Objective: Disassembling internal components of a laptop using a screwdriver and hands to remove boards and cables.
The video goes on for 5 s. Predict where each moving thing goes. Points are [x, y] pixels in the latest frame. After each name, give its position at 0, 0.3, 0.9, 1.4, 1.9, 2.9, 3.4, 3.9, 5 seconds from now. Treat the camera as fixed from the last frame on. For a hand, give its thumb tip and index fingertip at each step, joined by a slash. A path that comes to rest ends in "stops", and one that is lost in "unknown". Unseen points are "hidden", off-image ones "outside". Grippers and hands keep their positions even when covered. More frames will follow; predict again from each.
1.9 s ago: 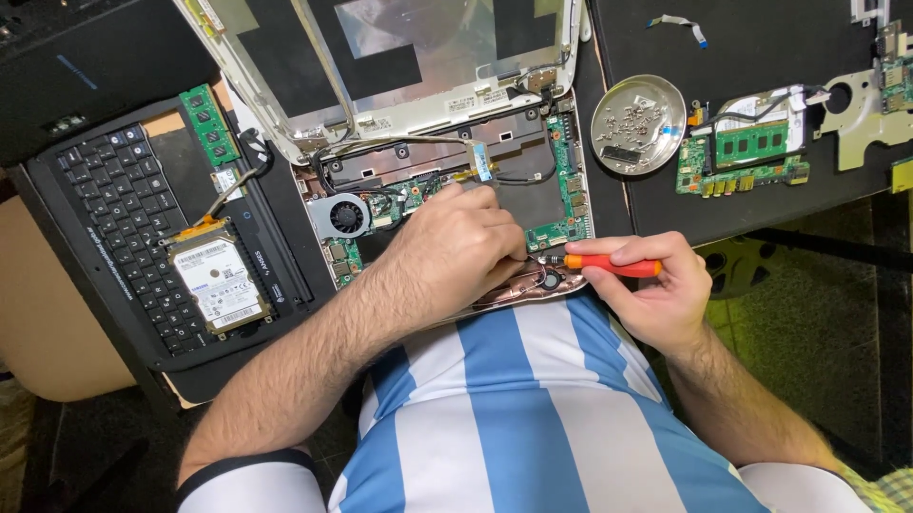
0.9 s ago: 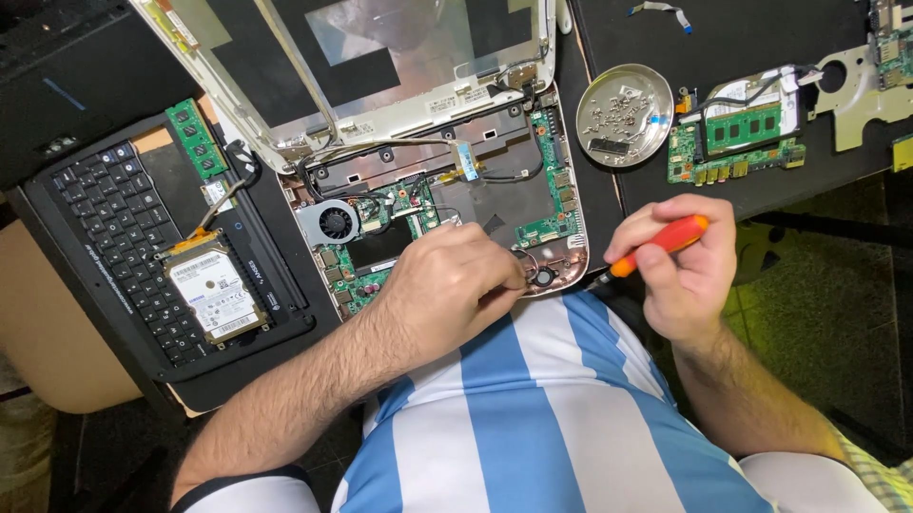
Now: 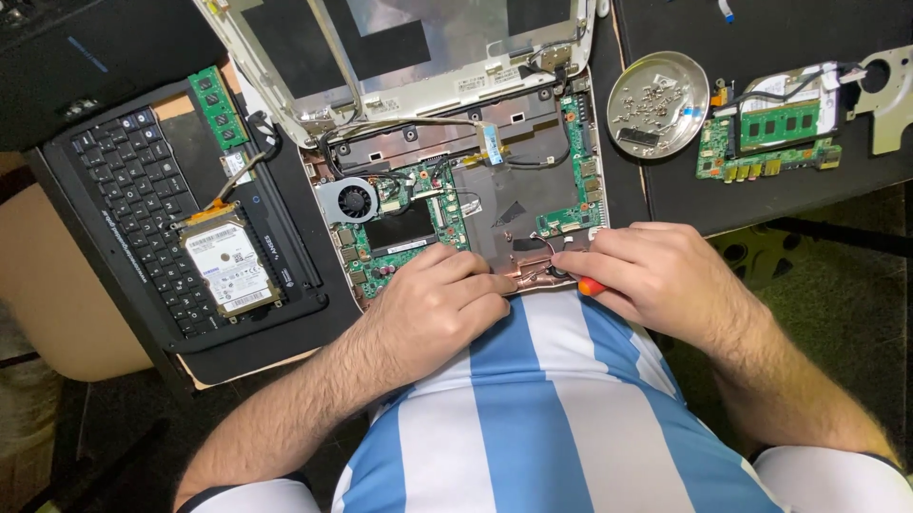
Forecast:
orange and red screwdriver: [591, 286] [568, 297] [551, 288] [547, 282] [547, 285] [547, 288] [544, 280] [546, 292] [546, 297]
left hand: [515, 307]/[496, 307] [508, 310]/[486, 309] [507, 324]/[487, 325] [512, 325]/[490, 327] [511, 323]/[489, 325] [507, 332]/[493, 328] stops
right hand: [573, 276]/[568, 264] [548, 294]/[550, 272] [535, 284]/[554, 276] [534, 281]/[553, 273] [534, 281]/[556, 274] [537, 285]/[552, 276] [535, 282]/[549, 272] [535, 287]/[546, 278] [540, 291]/[540, 278]

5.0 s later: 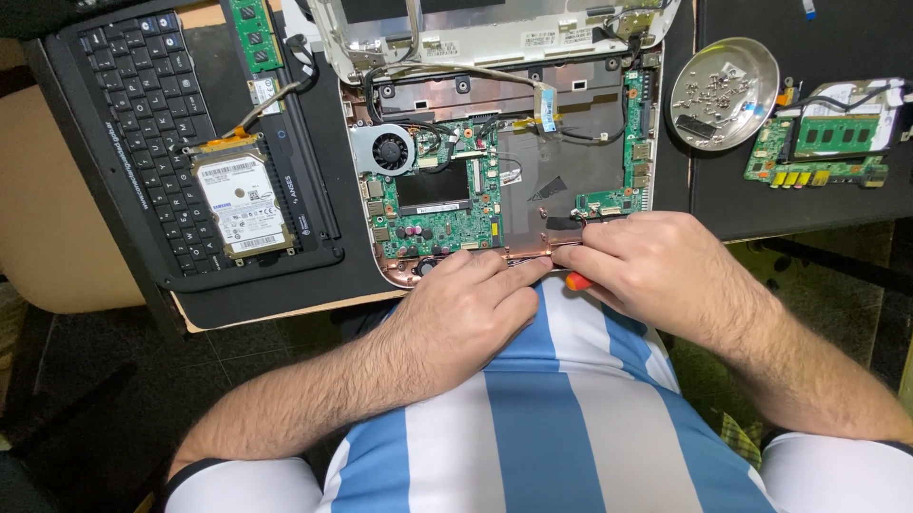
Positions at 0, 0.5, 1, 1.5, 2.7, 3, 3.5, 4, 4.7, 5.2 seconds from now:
orange and red screwdriver: [578, 281] [648, 257] [711, 250] [717, 274] [679, 249] [679, 245] [672, 241] [669, 233] [619, 222] [614, 221]
left hand: [537, 312]/[524, 306] [540, 303]/[518, 305] [596, 255]/[578, 251] [611, 256]/[584, 246] [590, 212]/[577, 215] [591, 208]/[580, 211] [592, 203]/[581, 209] [619, 260]/[599, 220] [614, 280]/[587, 219] [602, 284]/[582, 220]
right hand: [571, 274]/[575, 261] [629, 256]/[620, 244] [658, 241]/[656, 240] [702, 290]/[693, 261] [641, 243]/[658, 236] [644, 240]/[656, 232] [633, 235]/[650, 229] [628, 225]/[656, 209] [651, 210]/[677, 256] [640, 237]/[637, 241]

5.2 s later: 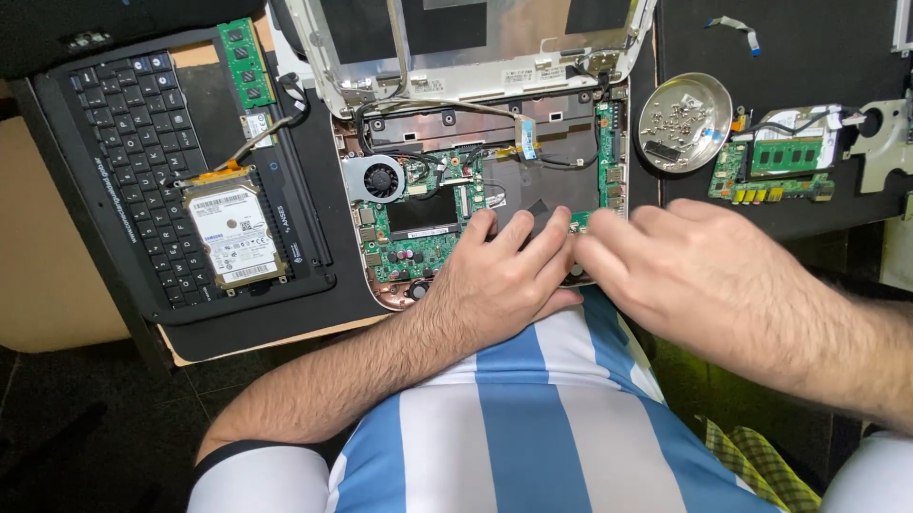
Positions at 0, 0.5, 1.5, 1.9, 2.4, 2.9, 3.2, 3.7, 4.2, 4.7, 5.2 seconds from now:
orange and red screwdriver: [591, 238] [587, 237] hidden hidden hidden hidden [637, 238] [625, 240] [643, 256] [627, 255] [673, 236]
left hand: [583, 297]/[561, 238] [580, 299]/[564, 239] [582, 307]/[565, 242] [581, 326]/[566, 238] [583, 321]/[568, 232] [590, 317]/[566, 240] [547, 240]/[540, 230] [562, 231]/[557, 230] [576, 226]/[573, 225] [575, 232]/[573, 222] [569, 231]/[567, 223]
right hand: [615, 252]/[613, 255] [586, 241]/[641, 258] [619, 235]/[638, 260] [628, 247]/[624, 256] [628, 243]/[621, 254] [628, 245]/[627, 264] [651, 253]/[671, 253] [598, 242]/[603, 218] [607, 231]/[606, 219] [593, 250]/[605, 213] [669, 236]/[696, 221]

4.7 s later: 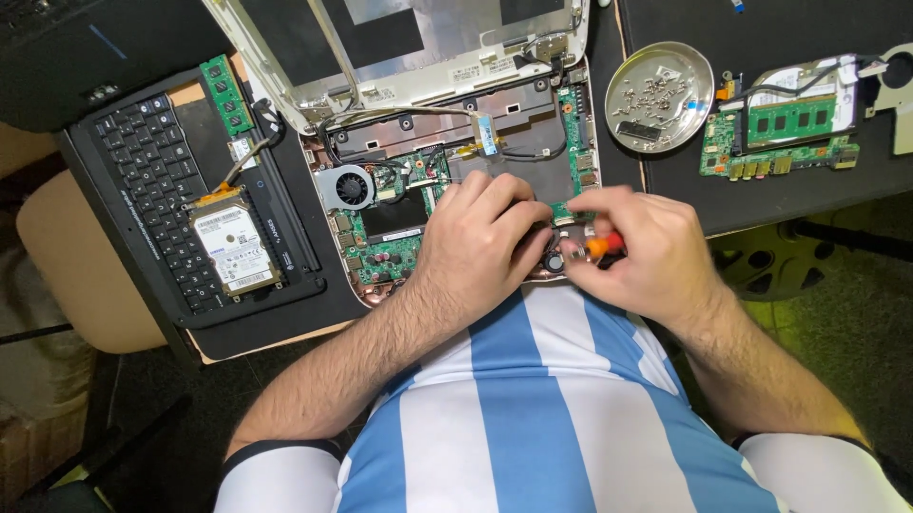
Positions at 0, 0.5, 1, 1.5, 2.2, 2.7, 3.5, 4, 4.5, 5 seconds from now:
orange and red screwdriver: [601, 247] [639, 224] [616, 226] [608, 234] [610, 233] [639, 220] [637, 217] [630, 216] [632, 214] [648, 207]
left hand: [545, 226]/[540, 216] [538, 225]/[532, 218] [544, 222]/[543, 221] [540, 229]/[552, 222] [538, 219]/[548, 218] [545, 209]/[560, 207] [543, 211]/[556, 204] [539, 211]/[559, 199] [537, 210]/[559, 202] [534, 209]/[552, 207]
right hand: [567, 243]/[573, 205] [634, 225]/[663, 207] [608, 220]/[621, 219] [594, 228]/[607, 225] [610, 233]/[631, 233] [640, 208]/[663, 211] [638, 206]/[660, 207] [627, 208]/[652, 210] [627, 206]/[654, 210] [648, 197]/[676, 198]

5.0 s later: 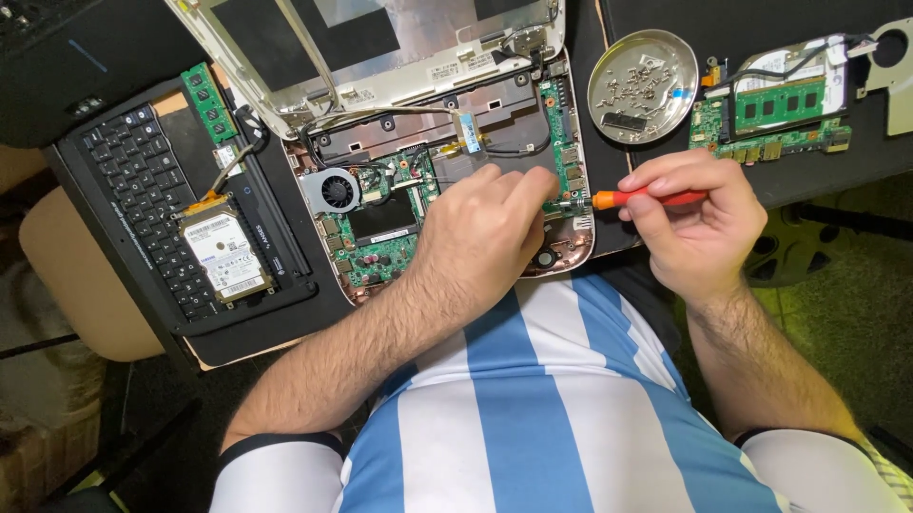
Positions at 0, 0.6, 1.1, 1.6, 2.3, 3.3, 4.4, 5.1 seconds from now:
orange and red screwdriver: [632, 198] [635, 196] [637, 196] [637, 195] [638, 194] [637, 193] [566, 243] [560, 245]
left hand: [518, 204]/[535, 203] [496, 206]/[543, 184] [526, 189]/[557, 191] [520, 202]/[558, 184] [531, 202]/[541, 187] [512, 192]/[540, 186] [507, 226]/[498, 221] [510, 235]/[502, 230]
right hand: [631, 189]/[659, 188] [638, 188]/[664, 183] [643, 185]/[670, 182] [641, 183]/[668, 180] [643, 182]/[668, 179] [640, 180]/[668, 177] [561, 255]/[567, 259] [562, 249]/[567, 260]

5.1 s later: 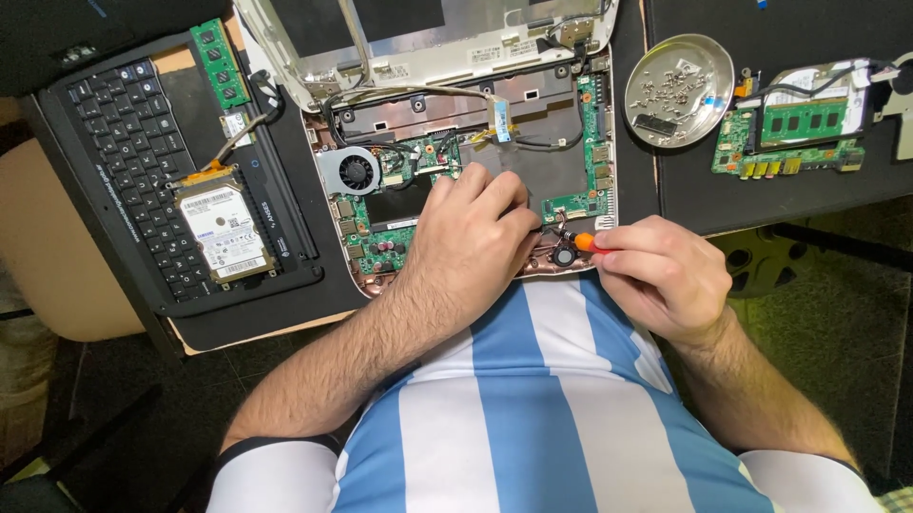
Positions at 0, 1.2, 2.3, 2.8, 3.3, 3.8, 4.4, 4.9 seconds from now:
orange and red screwdriver: [591, 244] [637, 232] [636, 228] [637, 228] [636, 232] [630, 233] stops
left hand: [531, 231]/[525, 225] [550, 209]/[542, 218] [553, 215]/[539, 200] [550, 209]/[546, 202] [543, 237]/[552, 247] [545, 250]/[543, 258] [543, 271]/[540, 263] [544, 268]/[543, 259]
right hand: [591, 248]/[597, 259] [637, 226]/[660, 230] [638, 221]/[657, 224] [643, 215]/[665, 220] [643, 222]/[663, 221] [634, 224]/[653, 222] [621, 220]/[640, 227] [623, 221]/[643, 225]

